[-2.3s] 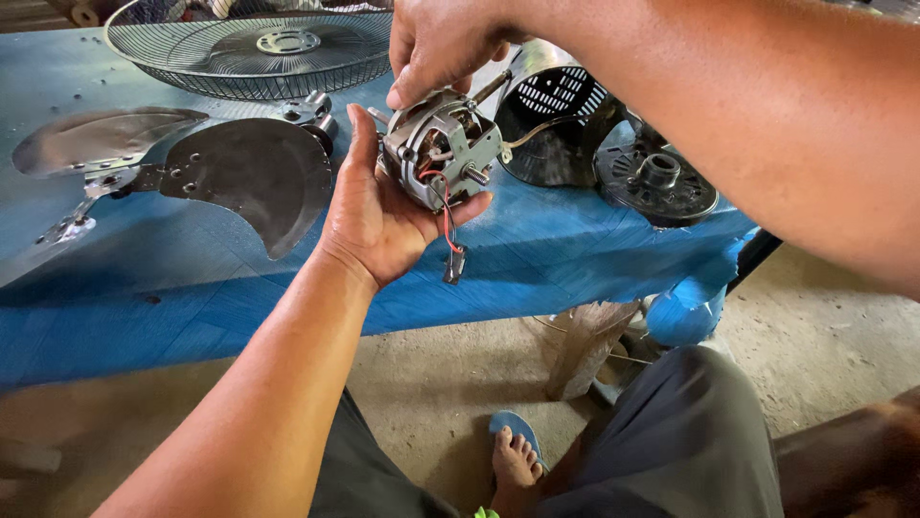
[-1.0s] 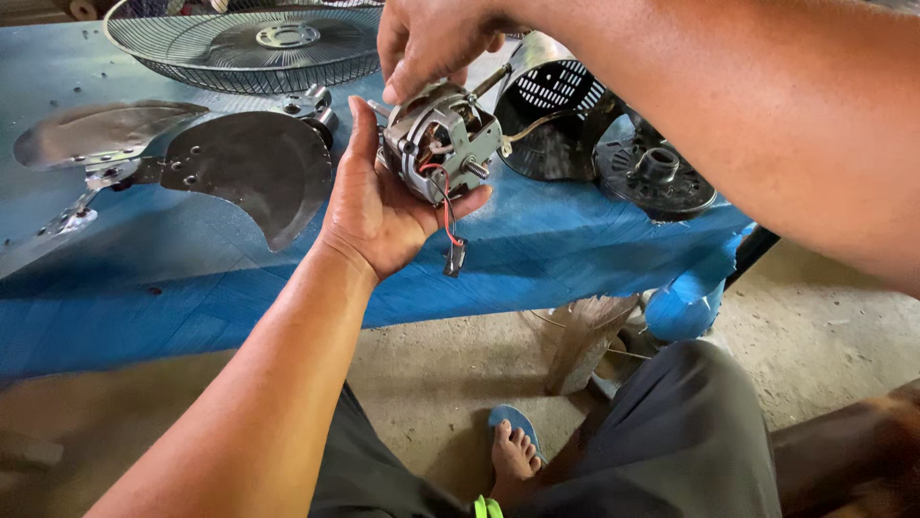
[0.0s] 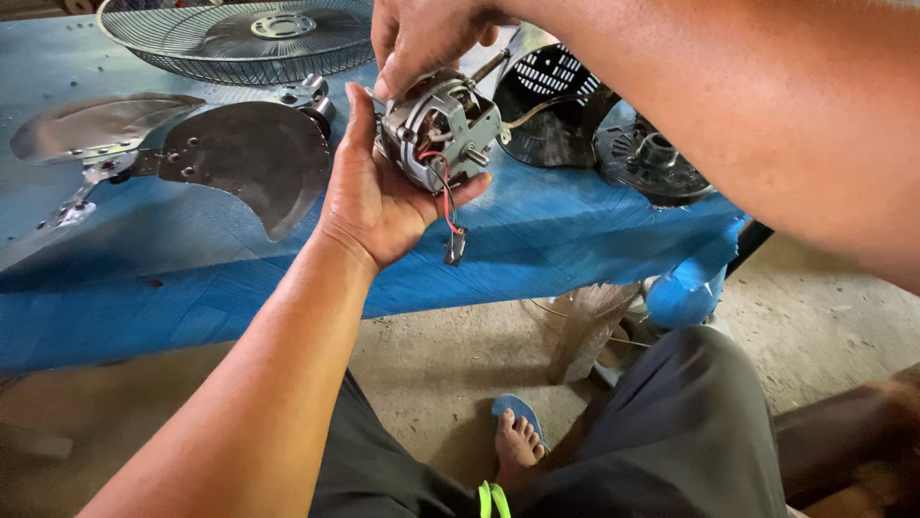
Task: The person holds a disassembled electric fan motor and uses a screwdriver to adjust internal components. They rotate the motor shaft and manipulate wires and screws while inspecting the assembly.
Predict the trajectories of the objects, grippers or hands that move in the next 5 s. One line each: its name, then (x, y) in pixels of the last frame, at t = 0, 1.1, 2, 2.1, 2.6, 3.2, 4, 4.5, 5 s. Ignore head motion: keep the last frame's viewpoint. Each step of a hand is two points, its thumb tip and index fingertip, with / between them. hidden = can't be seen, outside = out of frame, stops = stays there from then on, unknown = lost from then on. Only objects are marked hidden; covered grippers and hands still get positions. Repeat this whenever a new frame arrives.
silver fan motor with wires and capacitor: (440, 131) (440, 137) (454, 167) (455, 165) (454, 167) (446, 175) stops
left hand: (341, 86)/(434, 95) (345, 80)/(438, 90) (357, 114)/(451, 126) (354, 114)/(452, 125) (343, 112)/(451, 123) (337, 125)/(441, 135) (336, 125)/(443, 135) (340, 129)/(438, 132) (345, 134)/(444, 137)
right hand: (391, 100)/(400, 87) (389, 119)/(378, 99) unknown

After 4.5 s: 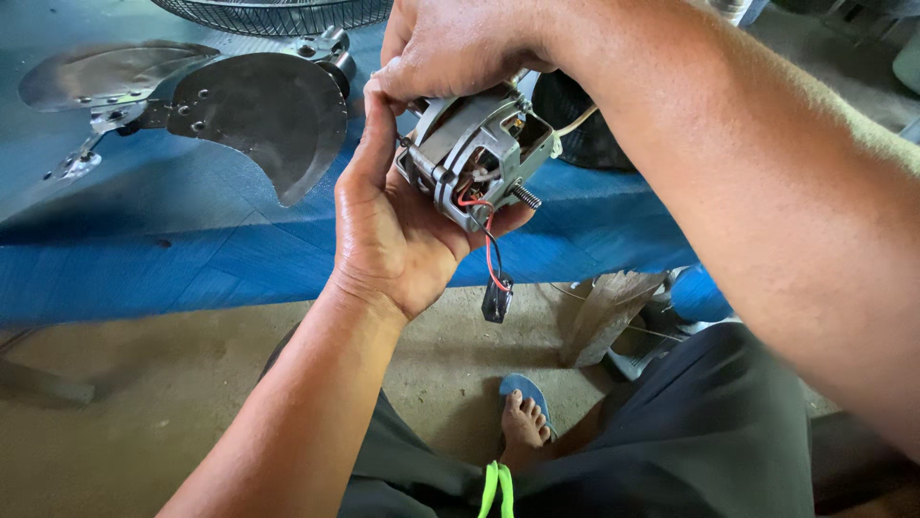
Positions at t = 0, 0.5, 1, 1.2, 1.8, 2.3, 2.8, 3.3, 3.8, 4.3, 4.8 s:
silver fan motor with wires and capacitor: (473, 151) (474, 154) (479, 162) (480, 164) (479, 166) (479, 168) (478, 169) (481, 168) (479, 170) (475, 161) (477, 146)
left hand: (357, 88)/(465, 99) (362, 94)/(472, 104) (369, 103)/(471, 104) (367, 102)/(470, 107) (371, 105)/(474, 115) (368, 102)/(471, 114) (368, 101)/(474, 117) (369, 102)/(473, 113) (367, 101)/(472, 114) (364, 91)/(473, 107) (361, 65)/(472, 87)
right hand: (377, 92)/(401, 112) (387, 92)/(390, 103) (390, 96)/(402, 101) (392, 96)/(403, 98) (395, 101)/(409, 109) (392, 96)/(411, 106) (388, 98)/(409, 108) (391, 101)/(398, 103) (391, 98)/(394, 102) (394, 87)/(393, 101) (386, 68)/(390, 82)

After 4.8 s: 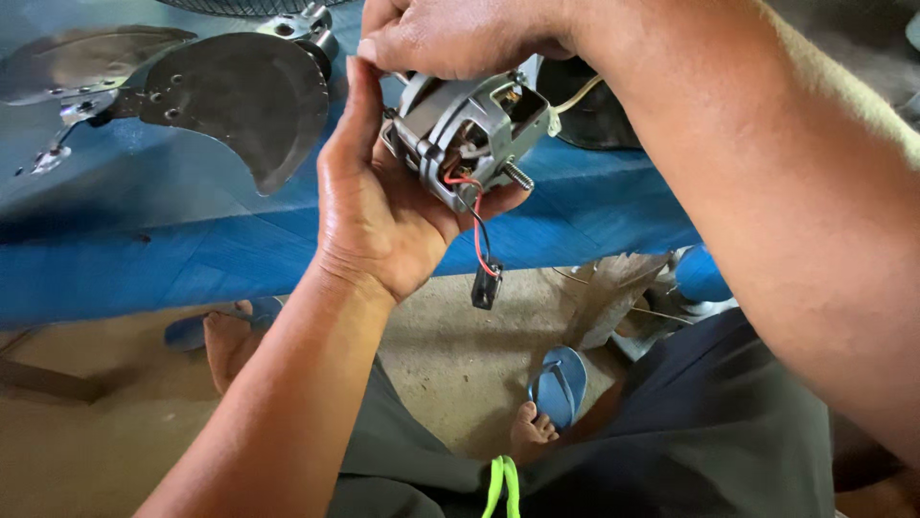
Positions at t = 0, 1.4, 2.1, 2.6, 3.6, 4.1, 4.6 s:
silver fan motor with wires and capacitor: (467, 134) (452, 105) (462, 108) (452, 109) (457, 75) (454, 78) (456, 83)
chrome vented motor housing: (579, 113) (579, 113) (579, 113) (579, 113) (570, 2) (583, 8) (583, 8)
left hand: (342, 50)/(461, 71) (346, 36)/(460, 51) (343, 30)/(466, 59) (321, 49)/(455, 67) (340, 45)/(456, 41) (339, 47)/(452, 37) (339, 54)/(452, 51)
right hand: (371, 54)/(377, 68) outside (378, 5)/(383, 6) outside outside outside (808, 131)/(810, 131)

